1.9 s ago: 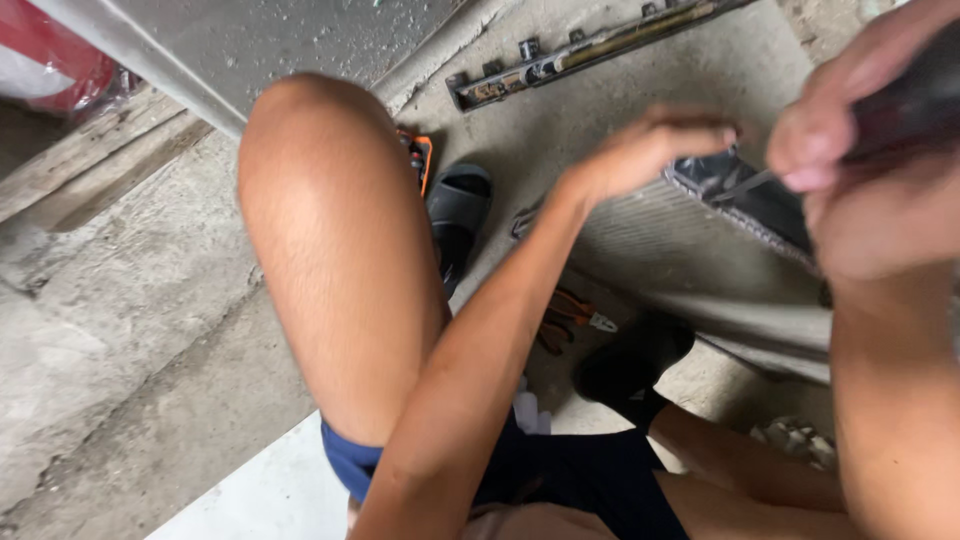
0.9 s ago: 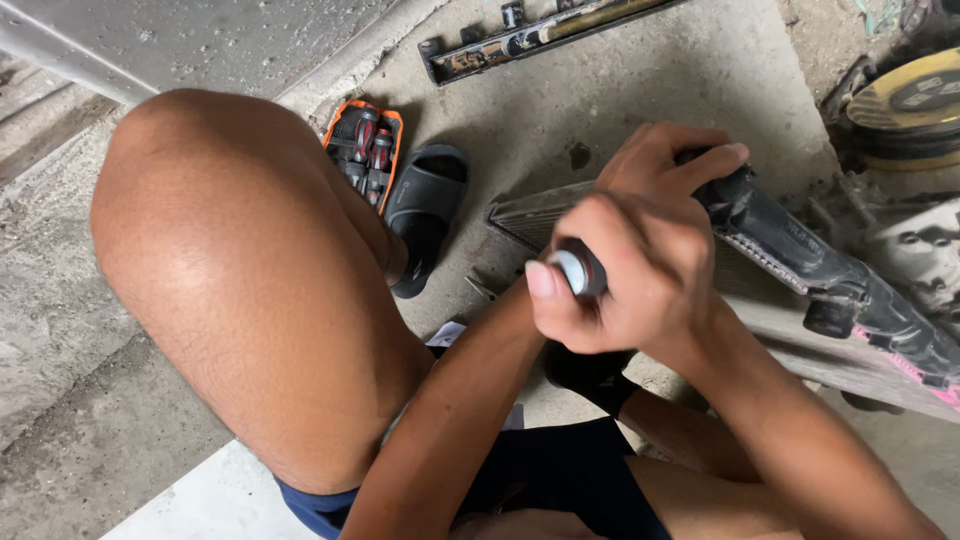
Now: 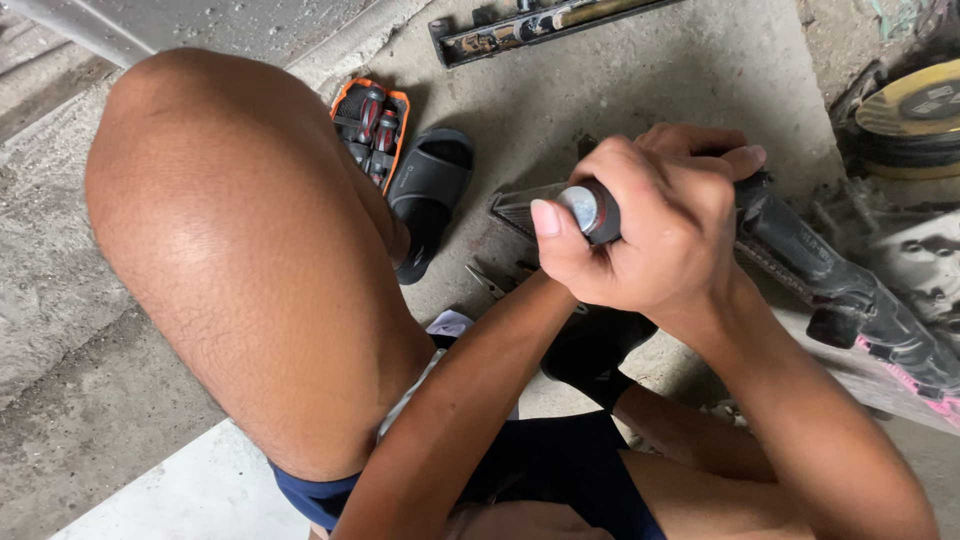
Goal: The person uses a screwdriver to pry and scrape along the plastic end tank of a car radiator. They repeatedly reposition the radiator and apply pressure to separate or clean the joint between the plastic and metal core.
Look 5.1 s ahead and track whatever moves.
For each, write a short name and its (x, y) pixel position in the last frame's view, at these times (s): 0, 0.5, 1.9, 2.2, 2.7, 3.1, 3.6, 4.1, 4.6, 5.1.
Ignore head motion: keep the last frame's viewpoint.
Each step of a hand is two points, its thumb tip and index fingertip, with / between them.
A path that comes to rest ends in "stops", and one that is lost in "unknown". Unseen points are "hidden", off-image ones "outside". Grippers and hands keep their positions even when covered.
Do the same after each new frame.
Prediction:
black and red screwdriver: (597, 212) (595, 25) outside outside outside outside outside outside outside outside
car radiator with black plastic end tank: (780, 278) (682, 272) (713, 134) (710, 140) (748, 237) (675, 245) (520, 176) (520, 176) (576, 175) (563, 191)
left hand: (696, 188)/(700, 161) (677, 142)/(676, 113) outside outside/(646, 3) (679, 86)/(676, 116) (611, 94)/(609, 135) (290, 42)/outside outside outside (211, 5)/outside
right hand: (552, 191)/(595, 189) outside/(542, 66) outside outside outside outside/(530, 4) outside outside (533, 14)/(553, 71) (528, 48)/(560, 124)

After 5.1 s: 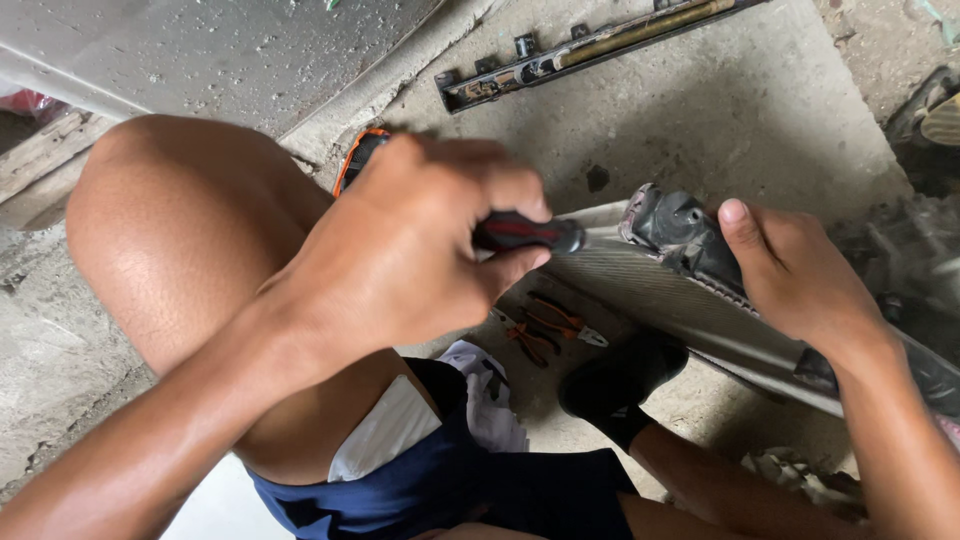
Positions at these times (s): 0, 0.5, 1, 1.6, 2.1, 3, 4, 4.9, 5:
black and red screwdriver: (537, 234) (591, 299) (615, 345) (672, 389) (709, 250) (730, 223) (770, 189) (719, 192) (733, 180)
car radiator with black plastic end tank: (742, 312) (754, 344) (772, 372) (805, 406) (831, 325) (815, 286) (838, 279) (839, 296) (842, 291)
left hand: (531, 254)/(537, 234) (519, 326)/(534, 295) (549, 370)/(578, 317) (602, 425)/(586, 427) (688, 269)/(626, 245) (592, 310)/(652, 274) (659, 207)/(636, 221) (679, 206)/(675, 174) (648, 199)/(648, 181)
right hand: (728, 204)/(748, 257) (745, 257)/(761, 298) (755, 301)/(761, 321) (799, 348)/(790, 343) (821, 252)/(811, 260) (801, 209)/(800, 215) (833, 206)/(824, 199) stops

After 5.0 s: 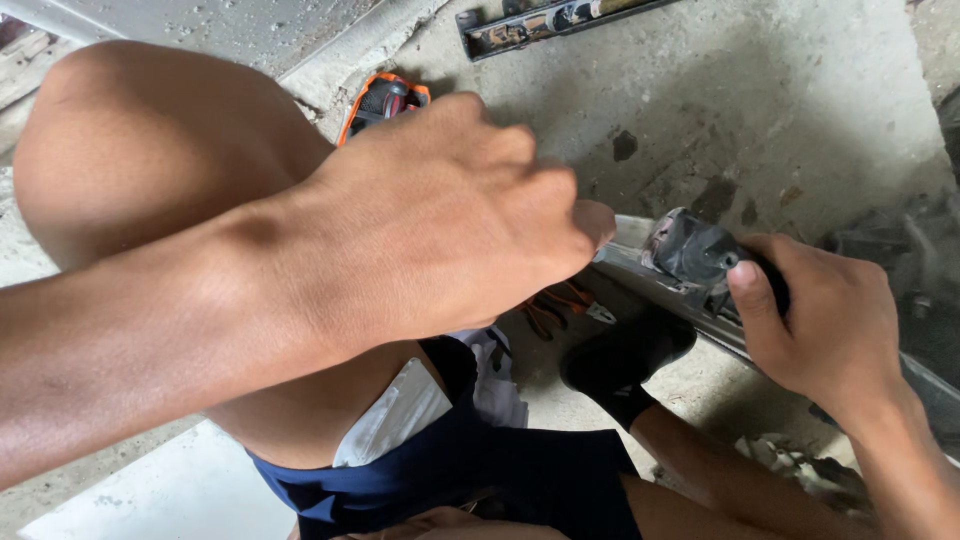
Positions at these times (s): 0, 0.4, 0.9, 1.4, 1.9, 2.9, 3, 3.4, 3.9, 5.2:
black and red screwdriver: (597, 253) (569, 241) (559, 273) (707, 329) hidden hidden hidden hidden hidden hidden
car radiator with black plastic end tank: (750, 327) (734, 324) (713, 327) (515, 213) (617, 255) (606, 244) (606, 239) (795, 374) (821, 375) (803, 362)
left hand: (515, 266)/(523, 244) (473, 237)/(460, 246) (465, 267)/(496, 226) outside outside outside outside outside outside unknown
right hand: (732, 263)/(735, 246) (716, 258)/(723, 249) (687, 259)/(699, 251) (674, 257)/(689, 249) (635, 228)/(635, 230) (625, 223)/(626, 216) (622, 217)/(624, 211) (625, 204)/(629, 192) (644, 218)/(651, 197) (655, 258)/(671, 213)

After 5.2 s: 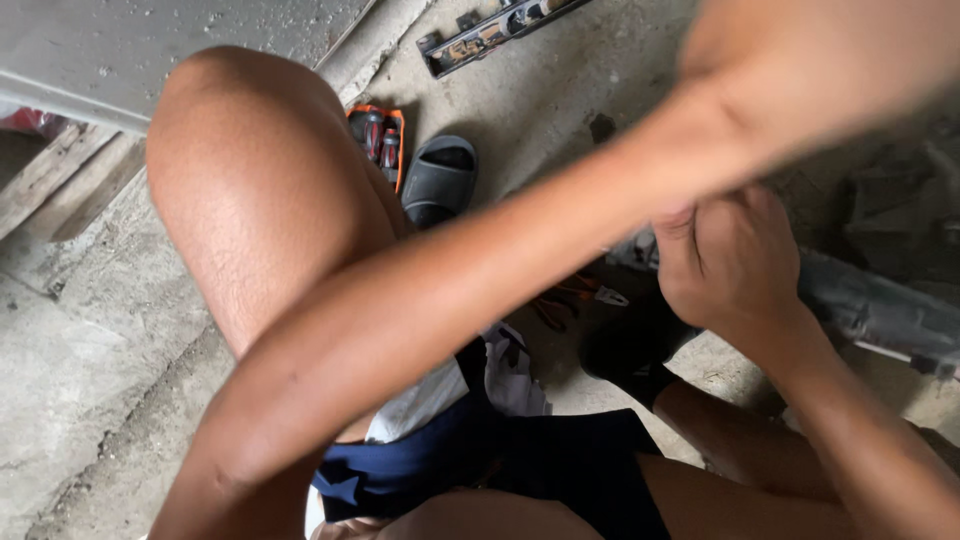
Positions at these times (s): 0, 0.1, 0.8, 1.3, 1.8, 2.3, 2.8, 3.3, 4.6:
car radiator with black plastic end tank: (818, 293) (822, 302) (637, 213) (638, 210) (852, 324) (845, 321) (834, 322) (836, 323) (900, 415)
right hand: (655, 221)/(664, 177) (655, 234)/(664, 187) (695, 267)/(700, 212) (666, 178)/(636, 188) (653, 208)/(642, 193) (661, 251)/(663, 198) (669, 247)/(676, 196) (673, 249)/(680, 197) (597, 294)/(654, 213)

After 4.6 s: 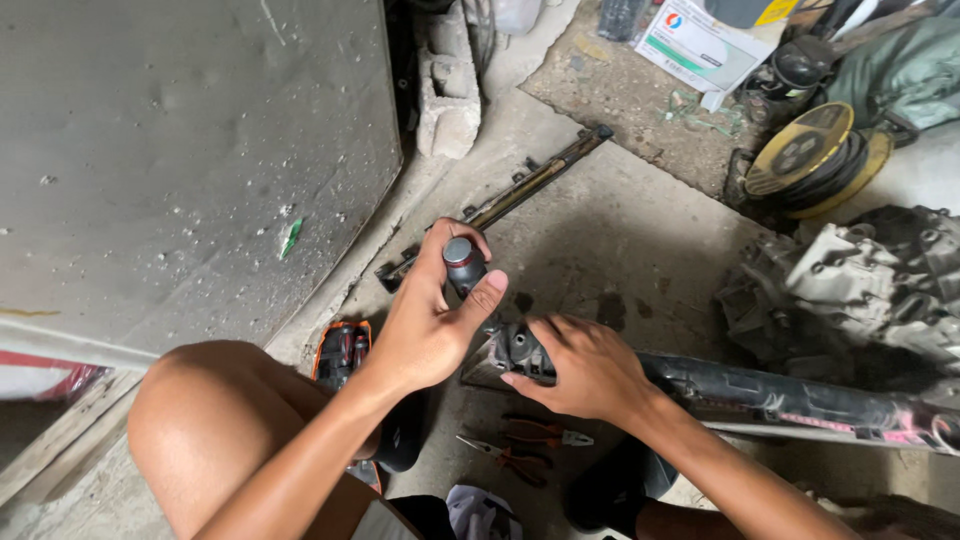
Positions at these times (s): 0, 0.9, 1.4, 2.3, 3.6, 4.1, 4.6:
black and red screwdriver: (471, 278) (392, 382) (412, 386) (404, 392) (392, 389) stops
car radiator with black plastic end tank: (720, 402) (678, 402) (673, 395) (657, 388) (636, 389) (626, 389) (619, 391)
left hand: (505, 274)/(482, 256) (373, 411)/(385, 374) (399, 412)/(404, 379) (381, 413)/(398, 379) (351, 415)/(386, 367) (353, 406)/(353, 382) (388, 408)/(363, 396)
right hand: (509, 379)/(530, 318) (520, 388)/(528, 329) (525, 385)/(524, 324) (513, 380)/(516, 319) (495, 381)/(497, 319) (490, 381)/(492, 320) (489, 381)/(490, 325)

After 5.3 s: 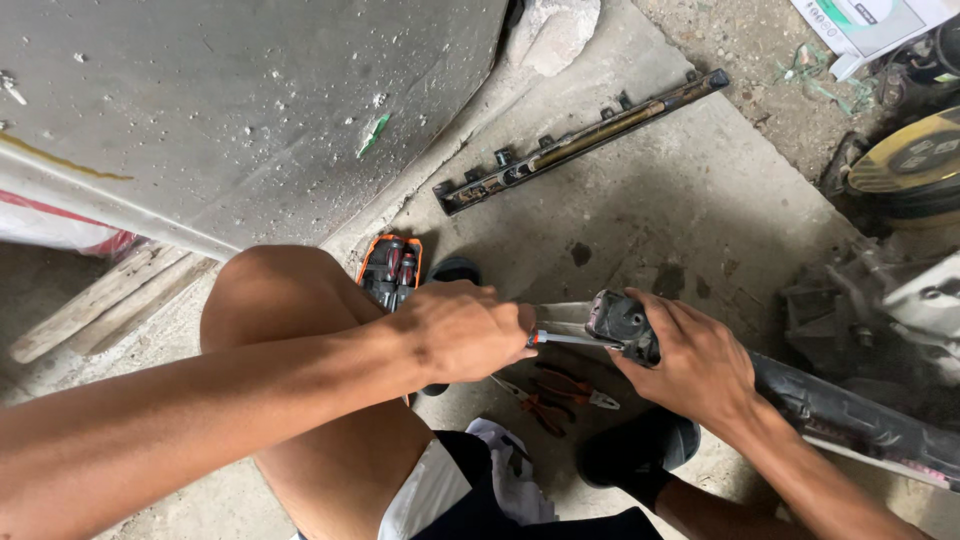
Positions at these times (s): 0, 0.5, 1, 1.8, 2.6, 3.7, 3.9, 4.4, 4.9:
black and red screwdriver: (533, 337) (528, 338) (531, 334) (526, 347) (546, 362) (540, 343) (538, 344) (533, 340) (528, 334)
car radiator with black plastic end tank: (773, 393) (766, 398) (768, 401) (765, 416) (785, 441) (793, 432) (790, 434) (784, 435) (774, 430)
left hand: (525, 354)/(498, 332) (530, 355)/(488, 341) (527, 357)/(492, 342) (538, 370)/(479, 360) (548, 388)/(507, 361) (541, 375)/(511, 348) (534, 368)/(495, 355) (495, 338)/(491, 338) (500, 345)/(497, 329)
right hand: (617, 352)/(635, 290) (614, 355)/(629, 298) (611, 354)/(627, 300) (610, 366)/(624, 309) (626, 380)/(645, 327) (624, 373)/(642, 320) (623, 374)/(639, 320) (617, 375)/(636, 320) (612, 371)/(631, 316)

